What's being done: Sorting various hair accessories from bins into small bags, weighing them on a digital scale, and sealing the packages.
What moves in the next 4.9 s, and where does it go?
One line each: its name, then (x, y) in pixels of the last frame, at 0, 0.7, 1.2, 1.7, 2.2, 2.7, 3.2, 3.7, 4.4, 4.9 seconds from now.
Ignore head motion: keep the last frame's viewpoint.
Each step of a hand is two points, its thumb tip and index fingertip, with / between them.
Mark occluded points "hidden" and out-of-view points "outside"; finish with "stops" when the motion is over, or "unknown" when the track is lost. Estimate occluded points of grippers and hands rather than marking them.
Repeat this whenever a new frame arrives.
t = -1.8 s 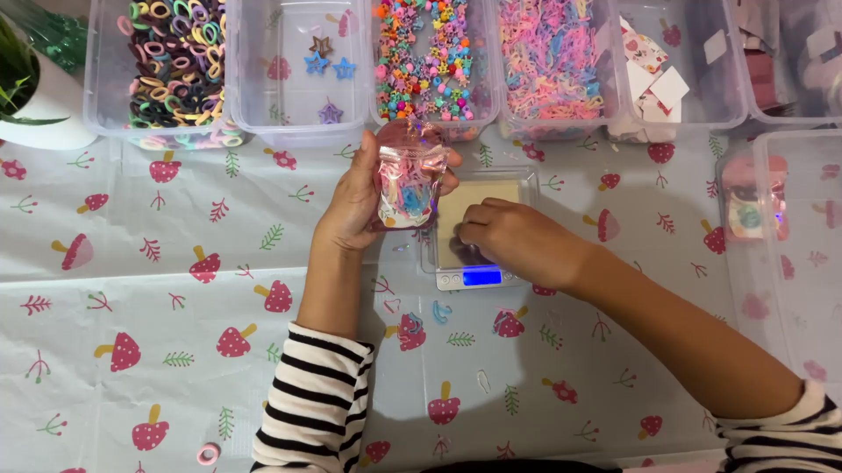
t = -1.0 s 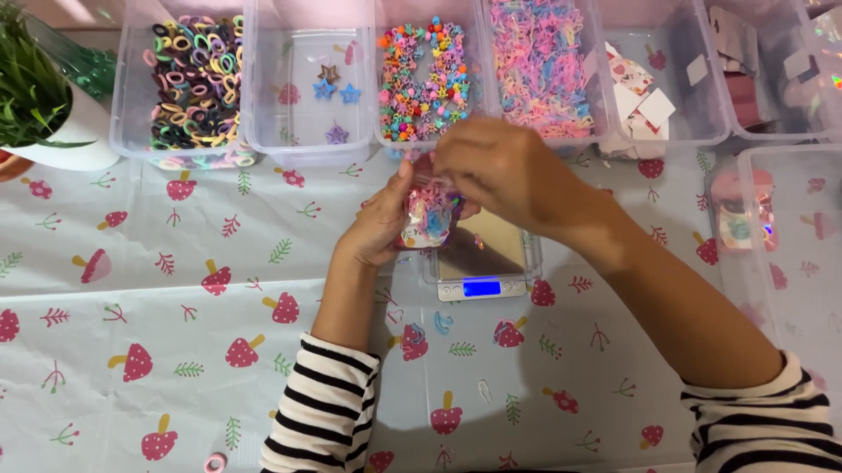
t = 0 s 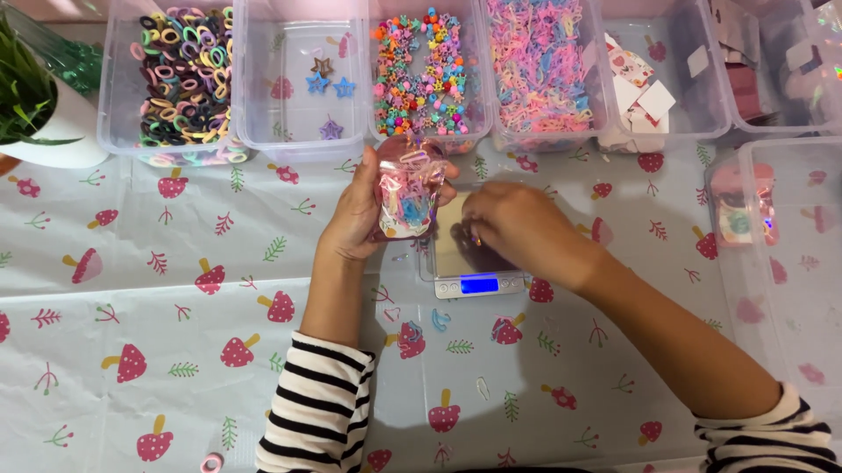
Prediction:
pink pouch of pastel elastics: (408, 191) (410, 203) (408, 208) (414, 206) (419, 208) (416, 208) (414, 209) (457, 204) (777, 218) (834, 283)
left hand: (370, 148)/(436, 152) (384, 159)/(428, 160) (380, 165)/(435, 169) (385, 164)/(438, 153) (393, 163)/(437, 174) (389, 165)/(433, 168) (382, 169)/(452, 142) (288, 143)/(367, 125) (344, 161)/(344, 194) (320, 165)/(324, 187)
right hand: (479, 229)/(470, 217) (442, 194)/(406, 157) (418, 214)/(393, 168) (434, 209)/(404, 153) (433, 209)/(412, 160) (425, 207)/(409, 162) (424, 190)/(415, 134) (466, 167)/(481, 121) (812, 193)/(783, 178) outside/(840, 251)

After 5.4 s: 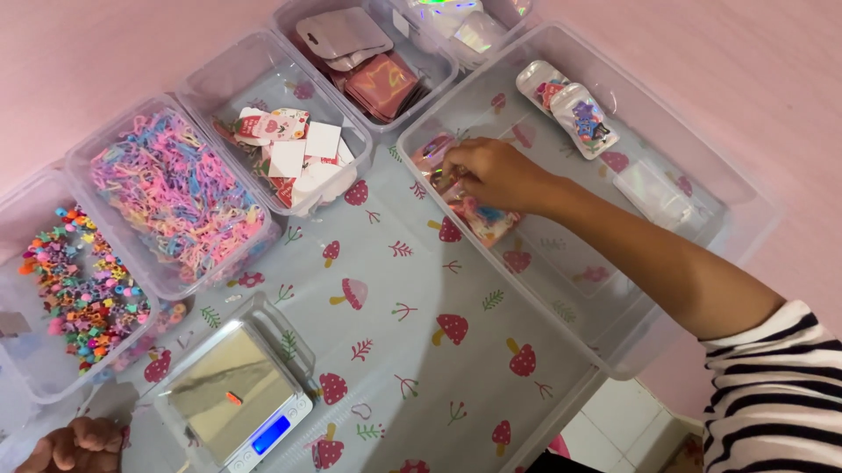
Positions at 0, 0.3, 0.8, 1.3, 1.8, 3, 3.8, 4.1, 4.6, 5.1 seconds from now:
pink pouch of pastel elastics: (479, 210) (479, 217) (478, 209) (452, 191) (466, 199) stops
silver holographic pouch: hidden hidden hidden hidden hidden outside (186, 366) (64, 463) outside outside
left hand: (33, 456)/(37, 450) (42, 431)/(65, 446) (19, 471)/(42, 454) (52, 436)/(71, 456) (52, 438)/(70, 460) (48, 448)/outside (56, 470)/(98, 408) (13, 456)/(44, 455) outside (42, 449)/(61, 456)
right hand: (466, 178)/(453, 179) (457, 196)/(441, 170) (474, 189)/(456, 132) (466, 204)/(431, 143) (473, 101)/(452, 68) outside (173, 349)/(164, 354) (42, 470)/(40, 472) outside (41, 455)/(45, 470)

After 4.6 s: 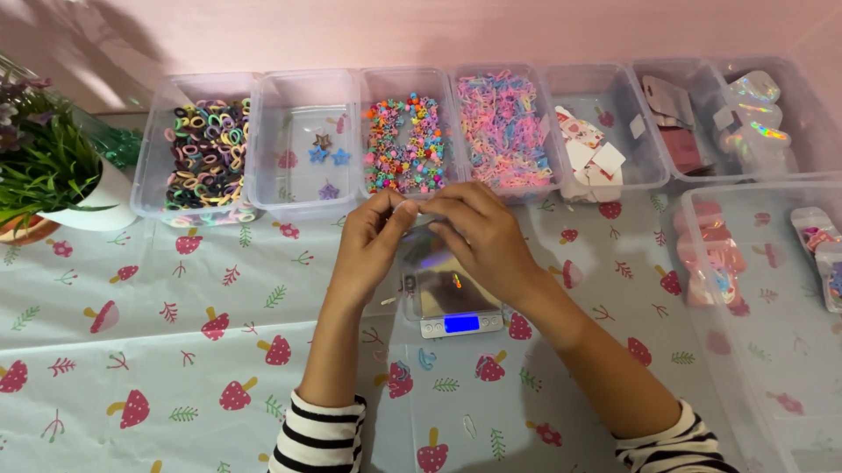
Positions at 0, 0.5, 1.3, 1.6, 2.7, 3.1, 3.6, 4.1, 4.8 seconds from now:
silver holographic pouch: (428, 244) (441, 253) (443, 273) (441, 273) (410, 269) (415, 267) (404, 249) (380, 250) (379, 243)
left hand: (412, 204)/(415, 221) (426, 219)/(429, 231) (419, 250)/(414, 249) (416, 245)/(410, 246) (419, 245)/(434, 238) (431, 251)/(437, 244) (415, 245)/(430, 236) (360, 246)/(401, 228) (360, 240)/(399, 221)
right hand: (431, 221)/(424, 209) (445, 220)/(441, 230) (431, 241)/(430, 245) (430, 235)/(431, 239) (426, 239)/(429, 244) (423, 255)/(425, 256) (427, 258)/(419, 248) (575, 107)/(562, 104) (585, 130)/(583, 125)

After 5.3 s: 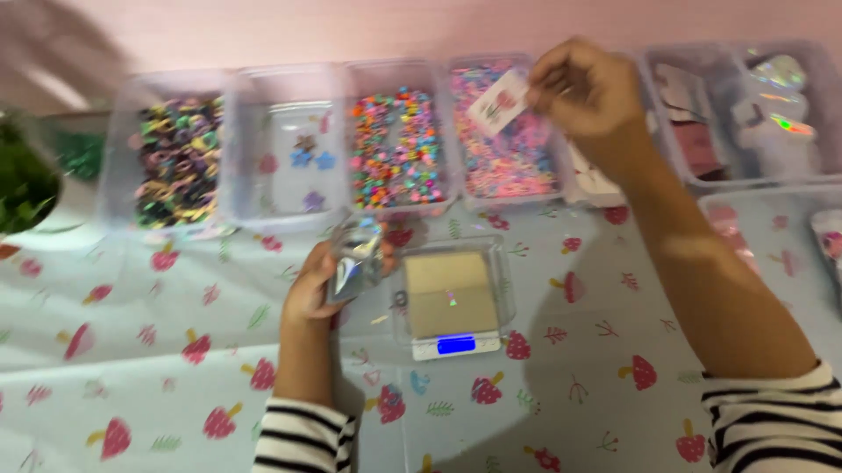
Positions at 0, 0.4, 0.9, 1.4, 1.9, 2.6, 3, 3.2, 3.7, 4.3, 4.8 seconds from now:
silver holographic pouch: (355, 259) (343, 272) (335, 277) (351, 270) (305, 254) stops
small card with pink flower: (500, 104) (340, 234) (341, 247) (354, 276) (308, 273) stops
orange and red mini hair clips: hidden hidden hidden hidden hidden hidden hidden hidden hidden (367, 140) (388, 137)
left hand: (329, 261)/(380, 228) (317, 259)/(368, 245) (308, 257)/(369, 242) (331, 247)/(366, 241) (269, 247)/(331, 216) stops
right hand: (527, 94)/(534, 84) (356, 216)/(352, 213) (359, 225)/(352, 228) (365, 253)/(338, 252) (403, 166)/(396, 170) (400, 160)/(396, 159) (381, 178)/(375, 174) (378, 165)/(377, 158) (376, 146)/(368, 141) (371, 144)/(366, 137) (401, 143)/(371, 120)

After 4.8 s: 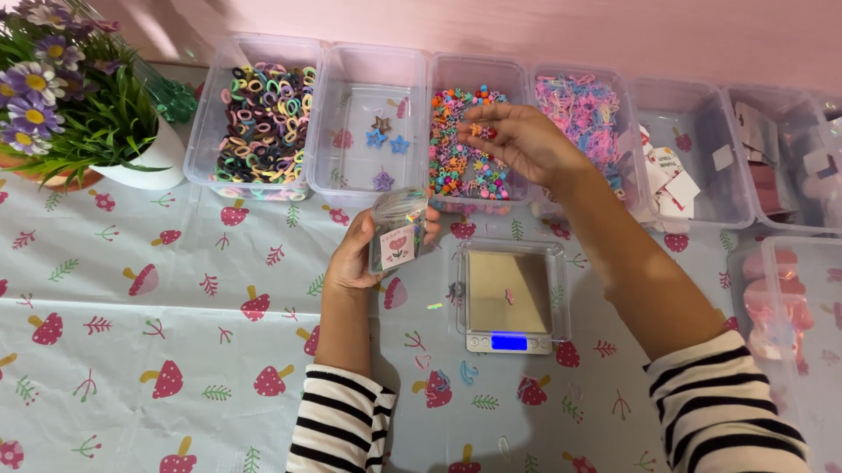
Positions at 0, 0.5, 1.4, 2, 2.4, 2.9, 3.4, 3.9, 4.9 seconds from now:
silver holographic pouch: (397, 230) (407, 228) (405, 227) (410, 237) (412, 232) (412, 239) (413, 232) (409, 229) (411, 239)
orange and red mini hair clips: (482, 131) (451, 166) (427, 207) (410, 235) (412, 229) (413, 242) (414, 234) (411, 228) (414, 240)
left hand: (371, 217)/(424, 198) (390, 210)/(434, 207) (390, 198)/(427, 205) (398, 201)/(437, 216) (394, 201)/(439, 211) (401, 203)/(442, 215) (394, 200)/(442, 210) (388, 194)/(436, 201) (397, 209)/(427, 218)
right hand: (494, 139)/(468, 113) (450, 177)/(436, 168) (419, 195)/(419, 200) (425, 233)/(408, 211) (420, 205)/(420, 195) (427, 225)/(415, 218) (425, 196)/(437, 185) (419, 194)/(419, 184) (421, 227)/(385, 179)

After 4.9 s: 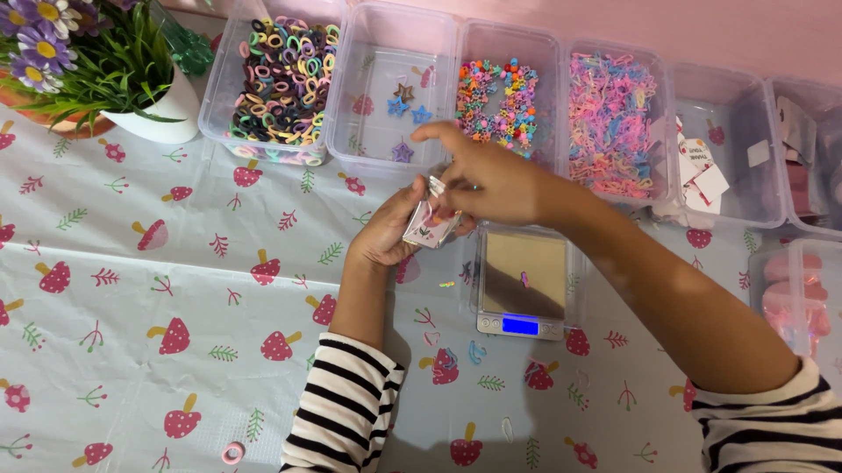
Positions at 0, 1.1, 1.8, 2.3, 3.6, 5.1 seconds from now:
silver holographic pouch: (433, 214) (420, 185) (419, 186) (422, 185) (422, 196) (420, 182)
small card with pink flower: (428, 226) (414, 205) (412, 208) (414, 207) (418, 213) (416, 205)
orange and red mini hair clips: (433, 217) (424, 195) (423, 195) (423, 195) (421, 207) (426, 192)
green mini hair clip: hidden hidden hidden (525, 109) (425, 198) (415, 195)
left hand: (418, 183)/(448, 195) (389, 154)/(445, 166) (387, 152)/(443, 164) (391, 154)/(447, 166) (404, 160)/(445, 157) (389, 158)/(444, 156)
right hand: (448, 202)/(414, 148) (474, 153)/(470, 146) (534, 136)/(535, 140) (502, 129)/(507, 126) (436, 182)/(394, 125) (516, 92)/(495, 95)

